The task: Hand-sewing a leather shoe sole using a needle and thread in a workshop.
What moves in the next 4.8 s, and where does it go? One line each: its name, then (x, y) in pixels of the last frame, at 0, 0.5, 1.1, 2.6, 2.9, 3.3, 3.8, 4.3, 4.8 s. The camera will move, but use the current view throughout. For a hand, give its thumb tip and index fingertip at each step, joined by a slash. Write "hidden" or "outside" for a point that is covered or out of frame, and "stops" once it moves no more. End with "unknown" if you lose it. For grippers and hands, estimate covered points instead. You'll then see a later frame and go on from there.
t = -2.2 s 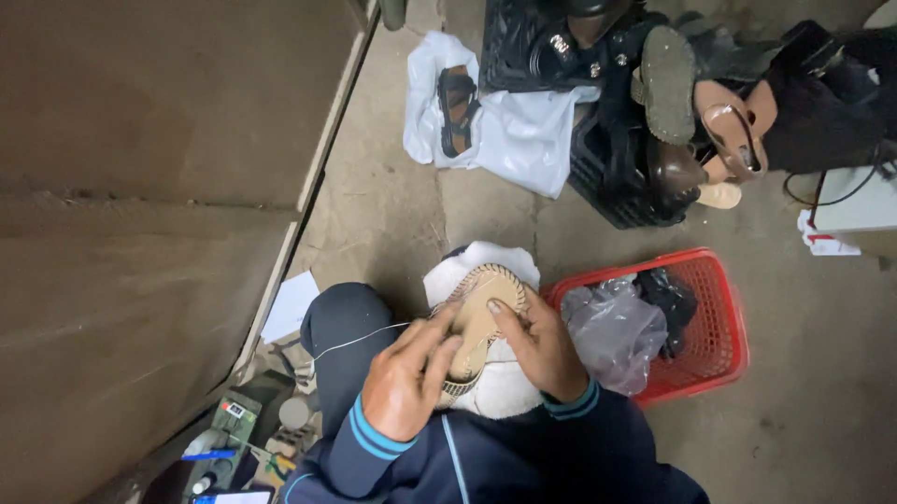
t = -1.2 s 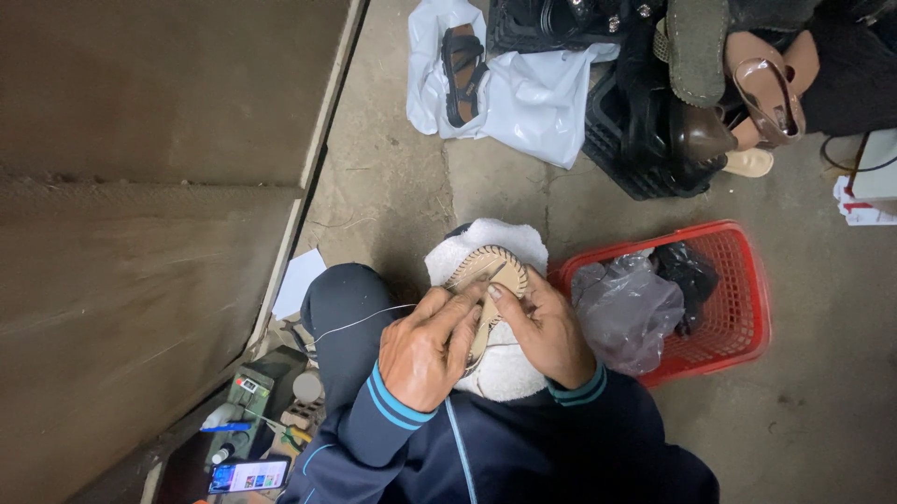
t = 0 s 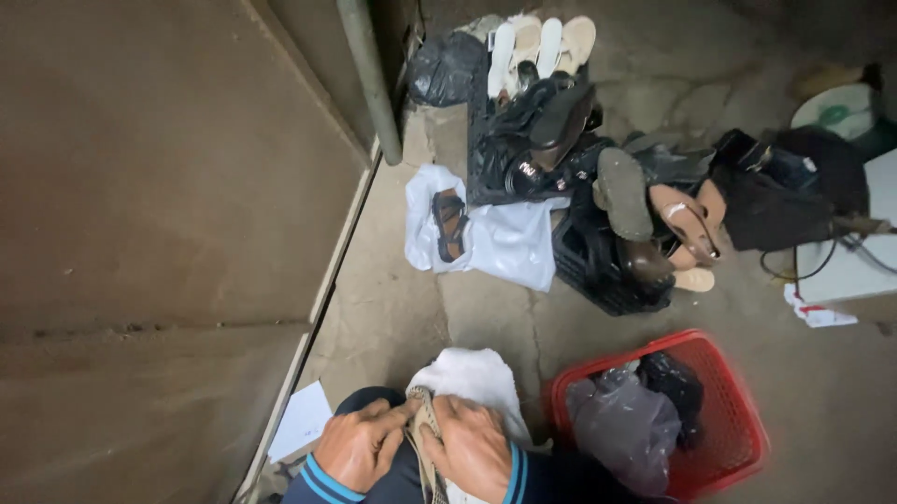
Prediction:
tan leather sandal with stitched edge: (425, 441) (417, 454) (419, 452) (424, 456) (422, 458) (421, 459) (420, 454) (405, 465) (409, 473)
sewing awl needle: (408, 407) (391, 414) (397, 411) (402, 411) (404, 406) (403, 407) (397, 410) (361, 452) (368, 434)
white thread: hidden hidden hidden (424, 420) (417, 405) (416, 407) (415, 411) (371, 426) (377, 427)
left hand: (405, 424)/(417, 400) (383, 432)/(393, 409) (396, 421)/(399, 406) (401, 420)/(403, 412) (403, 419)/(404, 417) (403, 418)/(404, 416) (401, 419)/(401, 413) (357, 437)/(326, 478) (349, 430)/(383, 464)
right hand: (422, 428)/(439, 423) (492, 380)/(486, 388) (434, 429)/(434, 426) (430, 416)/(427, 423) (423, 405)/(418, 396) (426, 409)/(416, 398) (432, 412)/(417, 384) (411, 421)/(401, 397) (429, 445)/(441, 460)

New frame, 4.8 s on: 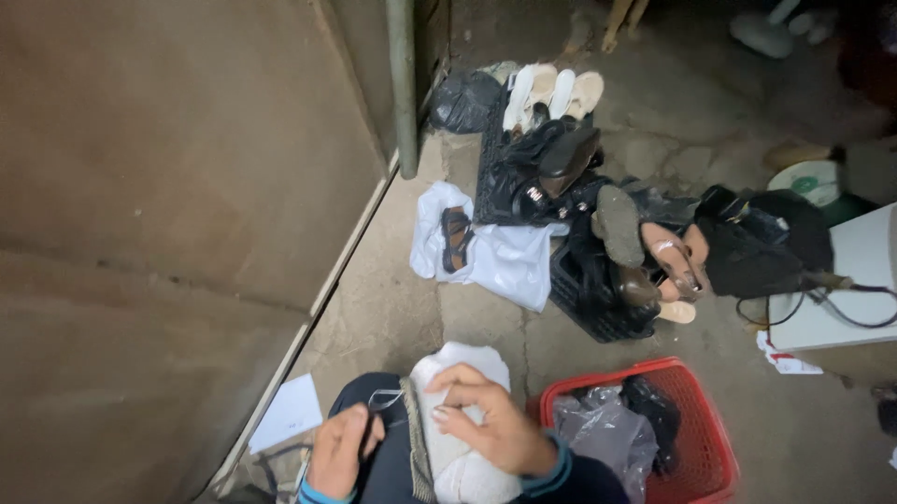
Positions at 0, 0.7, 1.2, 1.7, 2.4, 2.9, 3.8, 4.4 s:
sewing awl needle: (373, 410) (375, 411) (402, 415) (396, 391) (410, 396) (411, 400) (412, 396) (411, 408)
white thread: (387, 398) (394, 410) (404, 405) (423, 388) (430, 390) (429, 389) (428, 389) (461, 378)
left hand: (357, 403)/(382, 442) (389, 409)/(383, 392) (411, 422)/(418, 417) (403, 386)/(400, 391) (408, 391)/(411, 392) (419, 409)/(425, 406) (411, 409)/(410, 391) (409, 419)/(417, 400)
right hand: (438, 413)/(447, 429) (426, 409)/(437, 369) (433, 408)/(435, 368) (443, 407)/(448, 395) (441, 407)/(448, 397) (442, 405)/(448, 397) (447, 405)/(449, 396) (516, 362)/(521, 371)

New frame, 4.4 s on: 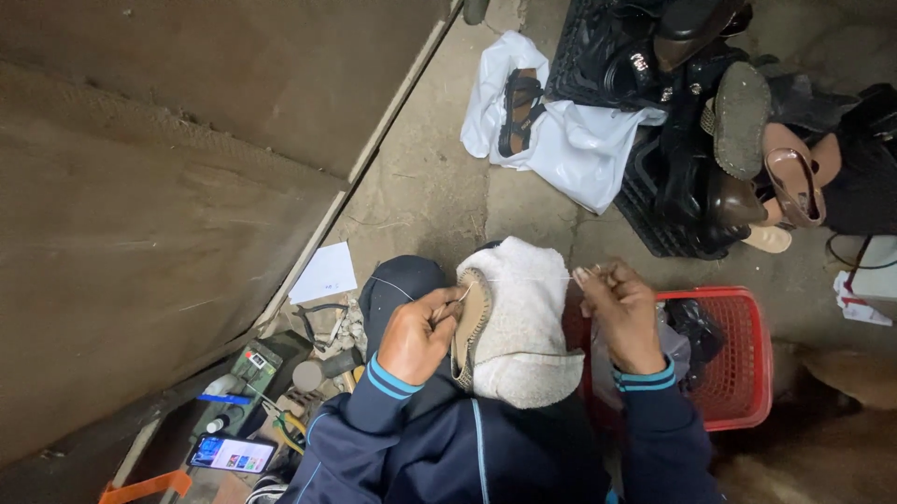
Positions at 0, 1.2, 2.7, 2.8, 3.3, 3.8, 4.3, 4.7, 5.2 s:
tan leather sandal with stitched edge: (471, 325) hidden (492, 310) (493, 312) (496, 310) (465, 323) (460, 320) (463, 321) (466, 323)
sewing awl needle: (457, 300) hidden (483, 289) (486, 289) (498, 289) (461, 292) (461, 281) stops
white thread: (519, 280) hidden (413, 277) stops
left hand: (453, 310)/(464, 292) (527, 300)/(529, 289) (483, 316)/(495, 294) (484, 314)/(497, 294) (489, 313)/(504, 292) (440, 316)/(458, 301) (438, 295)/(464, 285) (447, 295)/(451, 304) (456, 296)/(450, 307)
right hand: (582, 271)/(585, 281) (454, 304)/(456, 289) (508, 298)/(524, 309) (510, 297)/(522, 309) (511, 298)/(523, 308) (476, 305)/(494, 304) (470, 299)/(489, 305) (471, 300)/(494, 303) (476, 306)/(498, 308)

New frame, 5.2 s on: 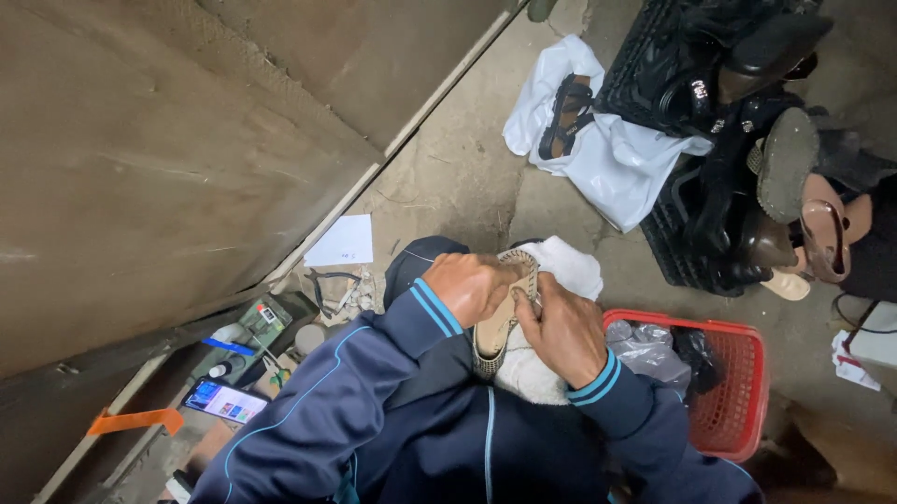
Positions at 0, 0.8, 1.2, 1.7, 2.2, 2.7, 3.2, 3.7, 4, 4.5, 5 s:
sewing awl needle: (513, 272) (485, 270) (495, 274) (485, 272) (457, 275) (444, 285) (439, 288) (461, 266) (459, 267) (469, 274) (476, 291)
white thread: (419, 256) (505, 272) (511, 272) (510, 276) (459, 269) (464, 282) (541, 294) (604, 331) (496, 269) (483, 272) (450, 264)
left hand: (508, 284)/(498, 294) (474, 280)/(494, 270) (491, 274)/(483, 289) (489, 275)/(482, 281) (457, 283)/(422, 296) (446, 282)/(428, 312) (461, 288)/(450, 292) (464, 278)/(464, 255) (456, 273)/(463, 257) (472, 276)/(480, 271) (476, 294)/(462, 311)
right hand: (519, 298)/(539, 303) (522, 298)/(518, 291) (539, 278)/(529, 270) (538, 291)/(530, 253) (511, 279)/(508, 256) (533, 315)/(515, 309) (677, 351)/(682, 358) (739, 373)/(728, 380) (595, 322)/(602, 300) (552, 301)/(563, 341) (502, 299)/(522, 302)

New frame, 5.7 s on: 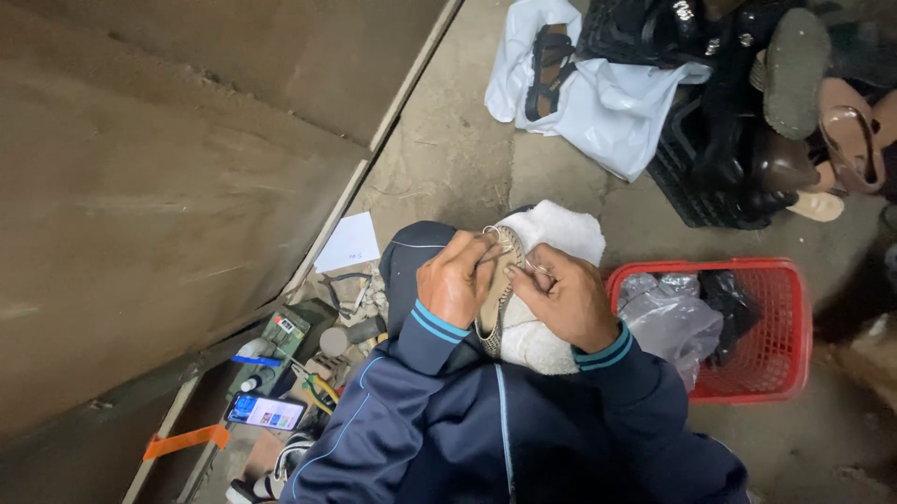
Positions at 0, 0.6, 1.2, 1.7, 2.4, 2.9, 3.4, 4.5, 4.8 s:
tan leather sandal with stitched edge: (498, 287) (492, 289) (486, 290) (492, 286) (497, 283) (509, 287) (553, 280) (520, 320) (527, 303)
sewing awl needle: (492, 255) (383, 279) (463, 269) (480, 269) (493, 274) (498, 276) (498, 309) (464, 300) (528, 274)
white thread: (507, 258) (436, 263) (408, 261) (423, 258) (431, 257) (433, 259) (549, 262) (404, 248) (404, 248)
left hand: (492, 251)/(497, 246) (377, 288)/(385, 294) (480, 268)/(477, 239) (491, 273)/(497, 262) (497, 267)/(502, 262) (507, 283)/(516, 274) (517, 319)/(510, 298) (462, 336)/(460, 300) (504, 306)/(521, 279)
right hand: (514, 274)/(538, 286) (579, 247)/(577, 241) (512, 258)/(513, 223) (565, 237)/(545, 280) (507, 285)/(541, 299) (521, 283)/(544, 297) (565, 269)/(574, 263) (524, 300)/(539, 294) (527, 289)/(549, 286)

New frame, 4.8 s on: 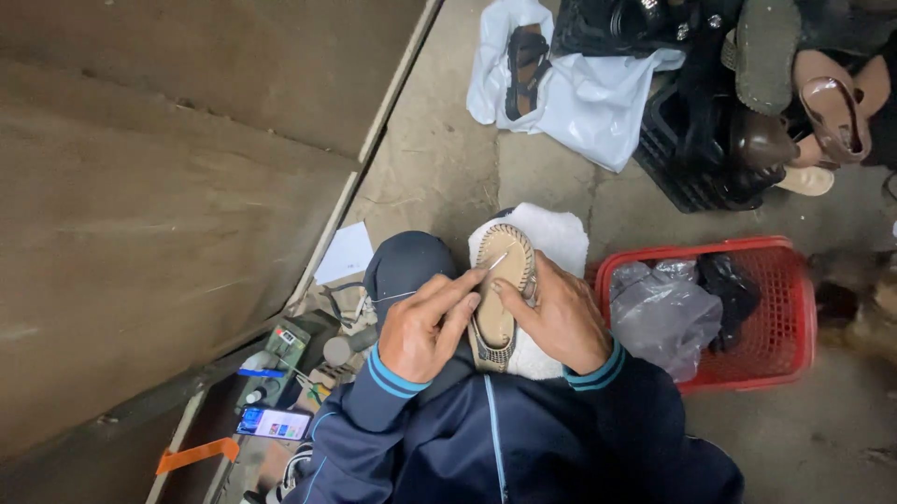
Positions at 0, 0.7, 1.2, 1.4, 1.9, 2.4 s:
tan leather sandal with stitched edge: (499, 294) (491, 262) (487, 261) stops
sewing awl needle: (492, 265) (493, 232) (487, 228) (489, 227) (480, 226) (479, 229)
left hand: (471, 298)/(485, 270) (470, 258)/(483, 239) (463, 257)/(478, 235) (466, 255)/(479, 237) (456, 252)/(472, 235) (458, 254)/(471, 238)
right hand: (497, 280)/(521, 277) (491, 256)/(514, 260) (489, 252)/(514, 256) (486, 253)/(512, 257) (480, 255)/(506, 255) (477, 256)/(507, 256)

